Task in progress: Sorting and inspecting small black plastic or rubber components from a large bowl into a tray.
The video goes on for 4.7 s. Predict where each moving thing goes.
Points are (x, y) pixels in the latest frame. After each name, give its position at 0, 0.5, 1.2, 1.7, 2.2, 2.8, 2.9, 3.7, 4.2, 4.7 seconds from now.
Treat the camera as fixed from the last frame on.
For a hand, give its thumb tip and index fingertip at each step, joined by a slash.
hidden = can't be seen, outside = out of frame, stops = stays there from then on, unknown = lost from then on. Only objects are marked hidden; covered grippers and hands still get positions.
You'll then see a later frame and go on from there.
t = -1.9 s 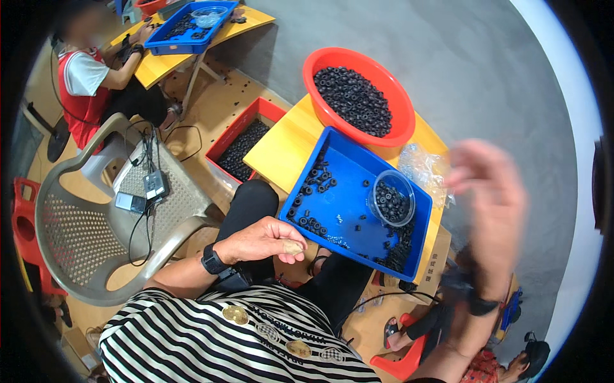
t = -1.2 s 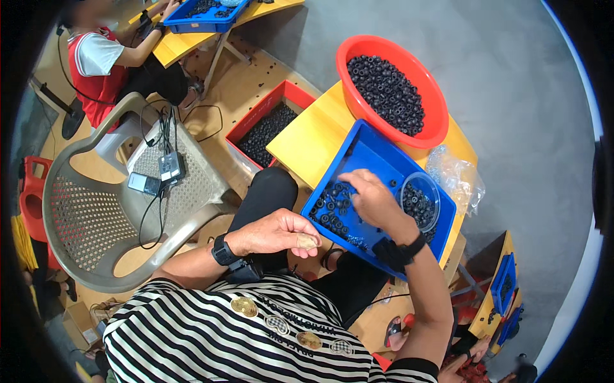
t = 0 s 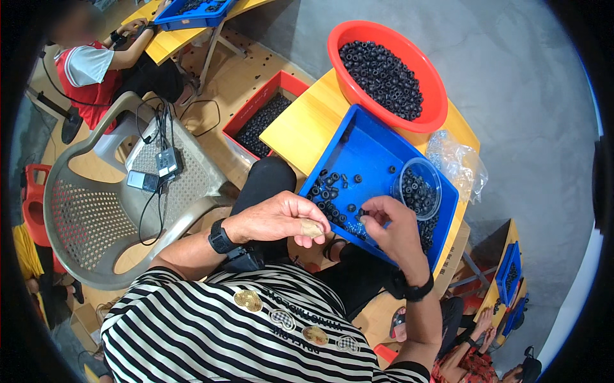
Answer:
black ring-shaped cap: (363, 214) (335, 241) (326, 219) (323, 218) (322, 218) (329, 222) (333, 222) (345, 235) (346, 223) (357, 216)
tiny metal spring: hidden hidden hidden hidden hidden (370, 220) (375, 220) (362, 235) (364, 230) (380, 226)
left hand: (319, 229)/(327, 231) (330, 244)/(339, 239) (321, 223)/(332, 215) (320, 226)/(332, 217) (320, 226)/(332, 216) (327, 232)/(340, 217) (331, 233)/(344, 218) (346, 249)/(349, 234) (346, 240)/(355, 221) (351, 218)/(372, 214)
right hand: (363, 223)/(364, 212) (339, 247)/(344, 235) (368, 226)/(367, 220) (367, 223)/(369, 220) (372, 226)/(368, 217) (373, 222)/(373, 219) (376, 222)/(375, 218) (368, 236)/(367, 230) (368, 236)/(367, 229) (384, 230)/(386, 222)

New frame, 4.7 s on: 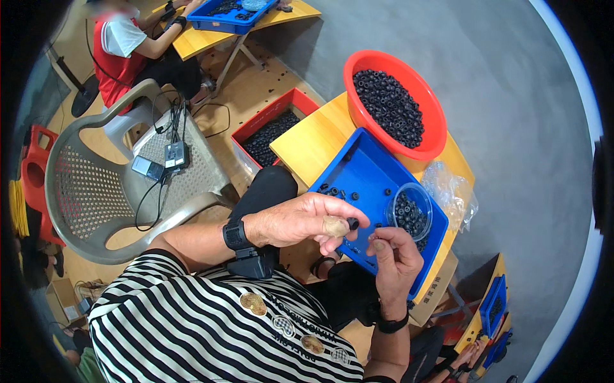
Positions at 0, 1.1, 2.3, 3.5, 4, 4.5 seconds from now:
black ring-shaped cap: (352, 224) (349, 232) (337, 248) (322, 246) (327, 246) (328, 244)
tiny metal spring: (372, 237) (353, 232) hidden hidden hidden hidden
left hand: (347, 224)/(366, 225) (343, 224)/(347, 246) (331, 242)/(341, 237) (315, 239)/(325, 242) (319, 242)/(330, 244) (320, 239)/(331, 241)
right hand: (375, 240)/(378, 233) (358, 236)/(360, 228) (337, 254)/(345, 238) (535, 306)/(523, 316) unknown

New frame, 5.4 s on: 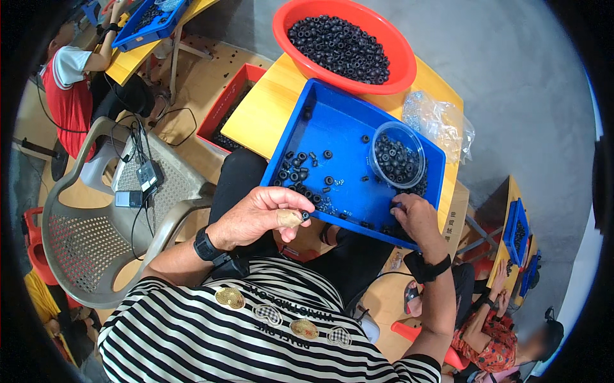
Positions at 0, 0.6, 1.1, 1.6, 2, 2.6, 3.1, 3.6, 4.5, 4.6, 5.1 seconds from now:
black ring-shaped cap: (305, 215) (309, 212) (313, 209) (320, 213) (317, 213) (310, 212) (308, 217) stops
small black plug insert: hidden hidden (346, 208) (334, 213) (326, 214) (316, 214) hidden hidden (310, 209) (309, 208) hidden
left hand: (297, 214)/(310, 209) (299, 217)/(314, 205) (306, 219)/(321, 202) (314, 227)/(326, 205) (313, 226)/(323, 205) (303, 215)/(314, 201) (303, 222)/(313, 210) (302, 220)/(311, 210) (298, 215)/(306, 200) (296, 213)/(305, 200) (298, 217)/(310, 203)
right hand: (395, 209)/(398, 200) (368, 187)/(368, 181) (349, 213)/(346, 201) (337, 221)/(333, 208) (331, 220)/(329, 207) (321, 217)/(319, 206) (320, 220)/(313, 208) (317, 221)/(310, 209) (319, 212)/(307, 199) stops

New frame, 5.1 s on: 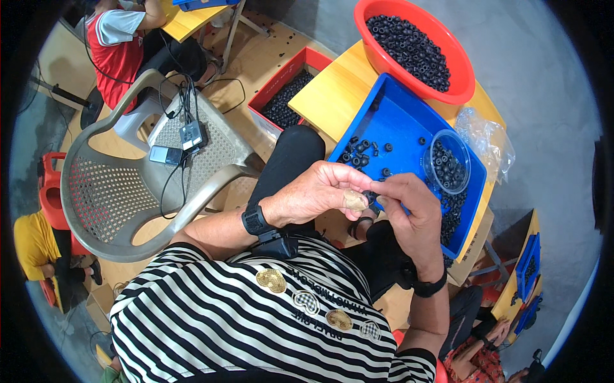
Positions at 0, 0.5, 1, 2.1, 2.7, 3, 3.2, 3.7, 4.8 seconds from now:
black ring-shaped cap: (369, 197) (367, 199) (372, 190) (373, 185) (377, 189) (372, 189) (365, 193) (381, 177) hidden
left hand: (361, 200)/(374, 189) (361, 201)/(371, 194) (365, 193)/(375, 193) (363, 185)/(375, 190) (366, 186)/(375, 191) (369, 205)/(386, 179) (366, 206)/(385, 174) (378, 184)/(395, 165) (350, 185)/(343, 202)
right hand: (383, 199)/(376, 186) (378, 202)/(370, 189) (375, 196)/(370, 177) (361, 191)/(378, 173) (363, 194)/(380, 177) (355, 199)/(377, 180) (350, 202)/(372, 184) (368, 187)/(383, 176) (418, 179)/(420, 171)

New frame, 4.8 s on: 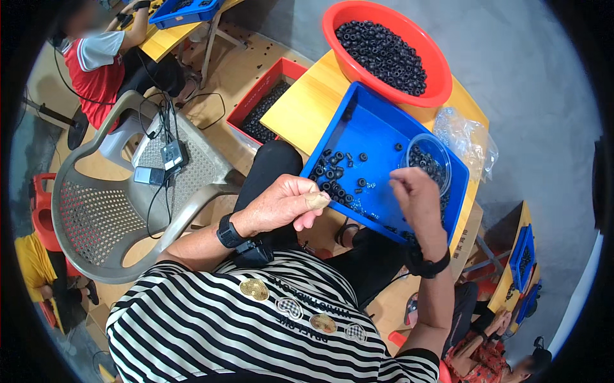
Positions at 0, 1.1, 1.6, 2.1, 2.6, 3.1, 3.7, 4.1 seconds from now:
black ring-shaped cap: (362, 182) (362, 182) (362, 182) (362, 182) (361, 181) (365, 186) (350, 206) (342, 200)
left hand: (323, 196)/(318, 213) (331, 198)/(334, 200) (323, 195)/(326, 200) unknown
right hand: (396, 183)/(397, 175) (385, 191)/(384, 177) (425, 199)/(425, 190) (391, 197)/(392, 189) (372, 186)/(366, 178) (364, 197)/(362, 180) (358, 217)/(361, 205) (371, 214)/(373, 206)

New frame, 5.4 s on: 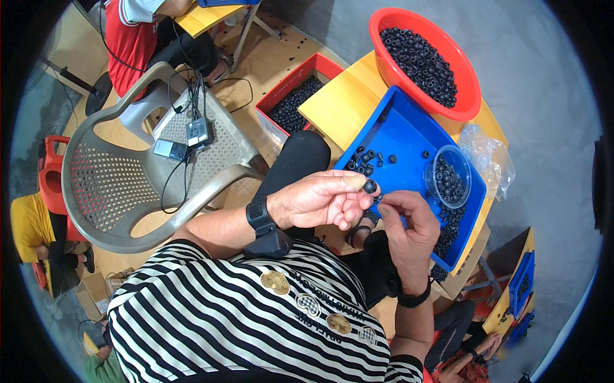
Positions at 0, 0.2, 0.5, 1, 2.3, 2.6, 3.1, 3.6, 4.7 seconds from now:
black ring-shaped cap: (369, 186) (372, 191) (372, 196) (368, 197) (360, 213) (364, 211) (364, 207) (378, 204) (371, 195)
small black plug insert: hidden hidden hidden hidden hidden hidden hidden (409, 216) (381, 195)
left hand: (359, 173)/(371, 193) (360, 182)/(375, 191) (360, 192)/(377, 190) (359, 196)/(375, 191) (352, 211)/(361, 214) (355, 209)/(363, 212) (354, 205)/(364, 209) (367, 202)/(380, 204) (361, 192)/(375, 192)
right hand: (380, 205)/(388, 199) (374, 206)/(383, 199) (376, 205)/(383, 197) (374, 207)/(380, 199) (421, 228)/(422, 222) (426, 226)/(427, 220) (434, 227)/(434, 220) (408, 223)/(411, 212) (379, 201)/(383, 191)

